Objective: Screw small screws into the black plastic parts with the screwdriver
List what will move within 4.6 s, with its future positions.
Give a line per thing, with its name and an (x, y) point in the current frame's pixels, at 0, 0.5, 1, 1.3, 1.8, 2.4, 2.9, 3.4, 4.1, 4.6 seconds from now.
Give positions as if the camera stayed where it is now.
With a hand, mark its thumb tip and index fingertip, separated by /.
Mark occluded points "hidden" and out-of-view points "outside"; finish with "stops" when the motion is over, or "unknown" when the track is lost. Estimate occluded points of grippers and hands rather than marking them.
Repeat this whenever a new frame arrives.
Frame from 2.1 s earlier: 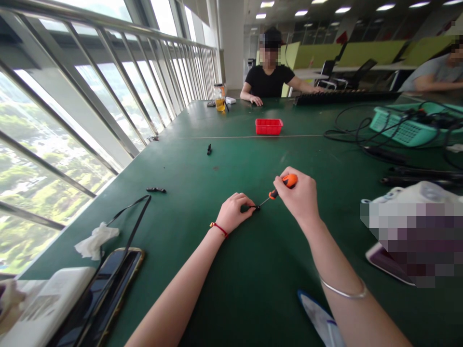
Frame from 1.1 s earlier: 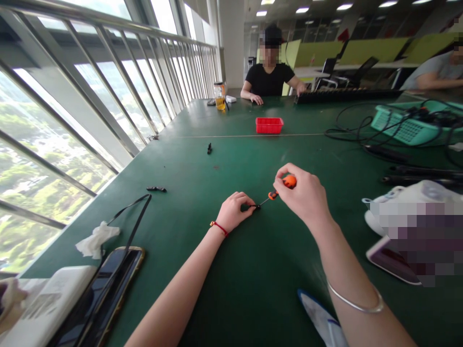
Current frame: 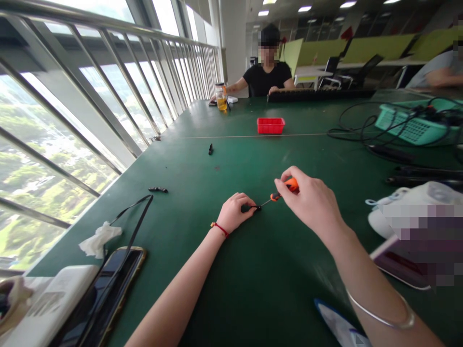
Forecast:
orange and black screwdriver: (281, 192) (274, 187) (275, 188) (288, 174) (265, 201) (263, 206) (281, 198) stops
small black plastic part: (252, 207) (252, 208) (252, 208) (252, 205) (255, 206) (254, 211) (253, 210) (217, 204) (172, 216) (173, 216)
left hand: (254, 209)/(255, 209) (254, 209)/(254, 209) (253, 209)/(254, 209) (252, 207)/(253, 208) (252, 208)/(253, 208) (252, 214)/(252, 213) (252, 214)/(251, 215) (218, 210)/(218, 211) (169, 216)/(166, 218) (171, 217)/(168, 219)
right hand: (278, 181)/(284, 186) (269, 179)/(275, 187) (268, 186)/(270, 191) (276, 173)/(277, 183) (260, 208)/(259, 206) (258, 214)/(257, 212) (271, 208)/(271, 202) (280, 204)/(277, 203) (279, 206)/(275, 206) (279, 207)/(274, 206)

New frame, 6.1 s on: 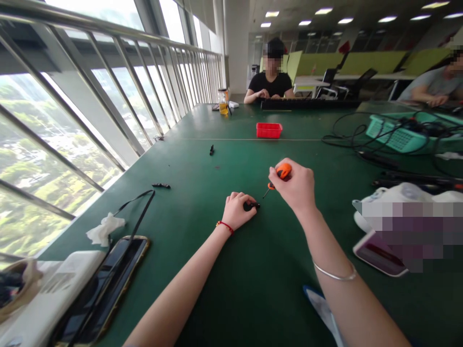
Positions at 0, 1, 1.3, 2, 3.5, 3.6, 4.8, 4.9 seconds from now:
right hand: (272, 170)/(278, 178) (269, 174)/(276, 182) (270, 174)/(277, 182) (275, 171)/(280, 180) (270, 181)/(276, 176) stops

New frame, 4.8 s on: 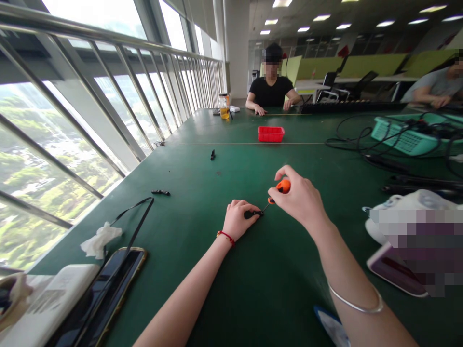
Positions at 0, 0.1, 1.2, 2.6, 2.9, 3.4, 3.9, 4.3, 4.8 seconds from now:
right hand: (273, 187)/(277, 186) (273, 187)/(277, 185) (277, 181)/(279, 190) (273, 186)/(279, 189) (276, 184)/(281, 189) (280, 180)/(282, 191) (277, 184)/(280, 189) (274, 182)/(280, 193) (271, 185)/(274, 197)

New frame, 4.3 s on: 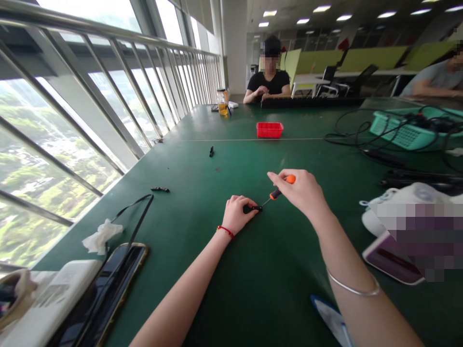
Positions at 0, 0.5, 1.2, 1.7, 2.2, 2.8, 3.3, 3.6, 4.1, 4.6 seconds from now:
orange and black screwdriver: (280, 188) (273, 190) (272, 191) (266, 186) (265, 191) (264, 191) (281, 168) (273, 190) (267, 203) (265, 206)
right hand: (272, 177)/(279, 187) (270, 180)/(273, 192) (268, 181)/(271, 193) (259, 184)/(267, 180) (254, 184)/(264, 180) (257, 190)/(261, 185) (271, 162)/(270, 164) (267, 193)/(267, 194) (264, 212)/(262, 209) (262, 216)/(261, 214)

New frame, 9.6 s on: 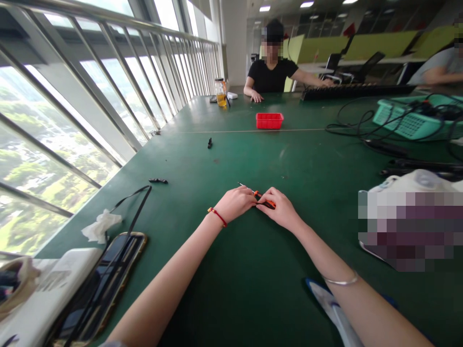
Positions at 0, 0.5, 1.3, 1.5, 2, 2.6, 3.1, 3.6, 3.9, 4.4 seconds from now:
orange and black screwdriver: (261, 198) (262, 198) (285, 166) (292, 173) (281, 181) (281, 180) (282, 183) (282, 183) (282, 183) (289, 177)
right hand: (258, 205)/(259, 205) (259, 208)/(259, 206) (282, 164)/(289, 167) (290, 158)/(292, 171) (279, 169)/(282, 179) (280, 169)/(283, 177) (278, 173)/(281, 171) (277, 169)/(281, 178) (276, 168)/(280, 178) (285, 167)/(282, 176)

